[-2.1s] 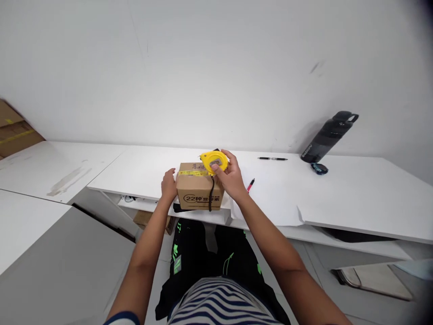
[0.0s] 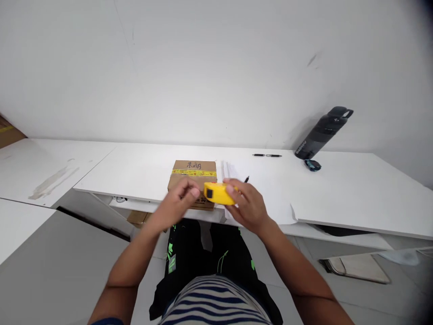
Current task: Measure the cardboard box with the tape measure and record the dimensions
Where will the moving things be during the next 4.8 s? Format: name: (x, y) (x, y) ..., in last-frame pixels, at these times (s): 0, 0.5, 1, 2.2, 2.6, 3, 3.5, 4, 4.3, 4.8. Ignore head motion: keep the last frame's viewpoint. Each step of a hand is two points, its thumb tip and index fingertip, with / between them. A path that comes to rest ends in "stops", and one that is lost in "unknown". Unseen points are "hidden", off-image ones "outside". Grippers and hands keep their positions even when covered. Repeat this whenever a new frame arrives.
yellow tape measure: (219, 193) (215, 208) (242, 225) (238, 216) stops
red pen: (246, 181) (246, 181) (238, 183) (256, 182) (255, 182) (256, 183) (256, 183) (257, 183) (257, 184) (240, 183)
left hand: (198, 193)/(197, 192) (221, 217)/(222, 208) (247, 240)/(249, 210) (242, 227)/(241, 205) (242, 227)/(242, 205) (242, 227)/(241, 205) (242, 227)/(242, 204) (242, 227)/(242, 203) (242, 229)/(241, 205) (247, 234)/(235, 209)
right hand: (227, 198)/(228, 187) (232, 234)/(226, 212) (243, 181)/(239, 180) (241, 179)/(241, 188) (242, 179)/(242, 188) (242, 180)/(242, 188) (243, 179)/(242, 188) (244, 180)/(244, 189) (244, 179)/(244, 188) (243, 183)/(237, 176)

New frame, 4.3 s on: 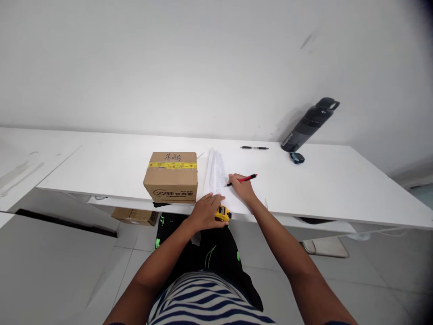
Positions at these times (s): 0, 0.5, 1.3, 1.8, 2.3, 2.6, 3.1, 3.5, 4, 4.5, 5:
small cardboard box with yellow tape: (172, 177) (172, 177) (172, 177) (172, 177) (172, 177) (172, 177) (172, 177) (172, 177) (170, 180) (165, 180) (167, 190)
yellow tape measure: (223, 214) (220, 216) (198, 225) (216, 161) (209, 163) (207, 175) (170, 193) (172, 198) (201, 185) (200, 159) (143, 166)
red pen: (242, 180) (226, 178) (221, 188) stops
left hand: (227, 226)/(226, 201) (231, 235)/(219, 208) (175, 219)/(166, 218) (145, 161)/(141, 171) (153, 168)/(150, 179) (148, 152)/(144, 161) (179, 152)/(175, 157) (177, 151)/(173, 157) (183, 184)/(180, 166) (156, 199)/(147, 182) (149, 179)/(137, 163)
right hand: (230, 174)/(229, 184) (228, 179)/(223, 171) (201, 229)/(192, 210) (218, 169)/(219, 152) (209, 171)/(211, 155) (201, 188)/(209, 169) (156, 204)/(162, 179) (162, 206)/(168, 181) (193, 197)/(214, 173) (189, 163)/(207, 141) (143, 173)/(129, 158)

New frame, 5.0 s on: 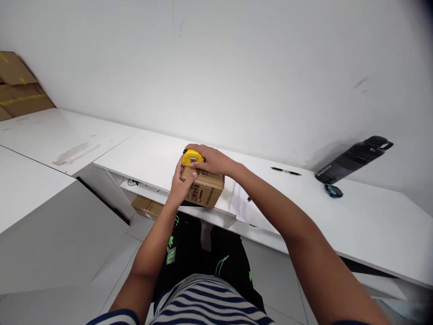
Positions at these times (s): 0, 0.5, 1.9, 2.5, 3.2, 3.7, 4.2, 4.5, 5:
small cardboard box with yellow tape: (203, 184) (203, 181) (206, 178) (202, 178) (200, 171) stops
yellow tape measure: (193, 158) (235, 169) (242, 176) (236, 170) (240, 208) (246, 224) (243, 222) stops
red pen: (249, 199) (249, 199) (249, 199) (249, 199) (249, 199) (255, 188) (273, 200) (271, 196) (271, 196)
left hand: (195, 170)/(185, 155) (192, 170)/(189, 158) (193, 168)/(192, 159) (192, 169)/(188, 159) (225, 217)/(216, 187) (253, 238)/(250, 224) (251, 234)/(245, 223) stops
right hand: (192, 163)/(183, 149) (232, 177)/(224, 162) (241, 183)/(237, 162) (235, 177)/(234, 158) (225, 220)/(239, 190) (267, 187)/(258, 179) (262, 186)/(259, 191) (258, 187)/(261, 198) (258, 189)/(258, 198)

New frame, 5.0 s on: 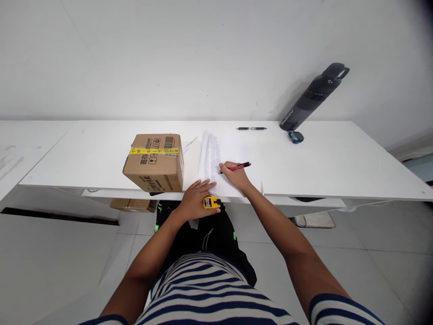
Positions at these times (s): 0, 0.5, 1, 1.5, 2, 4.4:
yellow tape measure: (211, 202) (211, 203) (211, 203) (211, 203) (212, 203) (192, 150)
red pen: (235, 167) (237, 168) (237, 167) (237, 166) (237, 167) (206, 189)
right hand: (220, 164)/(222, 174) (221, 164)/(224, 174) (222, 164)/(224, 174) (222, 164)/(224, 173) (222, 165)/(224, 174) (192, 160)/(195, 146)

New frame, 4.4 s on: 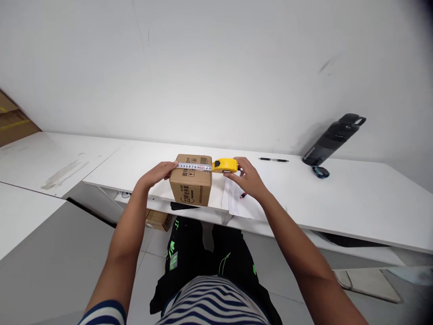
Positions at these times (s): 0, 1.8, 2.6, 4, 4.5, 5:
small cardboard box with yellow tape: (191, 181) (191, 183) (200, 192) (199, 183) stops
yellow tape measure: (225, 166) (209, 161) (179, 169) (232, 171) stops
right hand: (225, 174)/(227, 164) (204, 170)/(215, 147) (183, 174)/(169, 162) (235, 177)/(226, 163) stops

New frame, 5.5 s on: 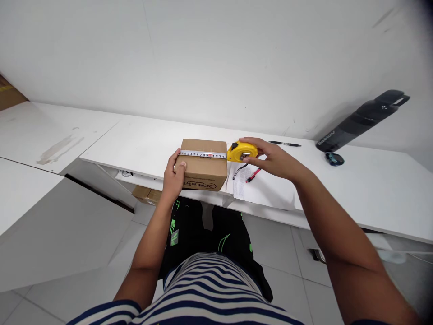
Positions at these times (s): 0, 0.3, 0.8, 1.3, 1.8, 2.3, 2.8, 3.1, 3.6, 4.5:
yellow tape measure: (242, 152) (240, 149) (238, 145) (242, 187) (238, 208) stops
red pen: (254, 174) (254, 174) (254, 174) (254, 174) (255, 171) (271, 177) stops
left hand: (183, 162)/(180, 149) (182, 162)/(180, 149) (181, 159)/(174, 145) (228, 220)/(216, 175) (244, 218)/(243, 206) (242, 214)/(240, 204) stops
right hand: (245, 159)/(237, 141) (242, 158)/(237, 135) (239, 154)/(234, 134) (241, 202)/(255, 169) (268, 167)/(260, 161) (255, 167)/(251, 175) (253, 169)/(253, 179) stops

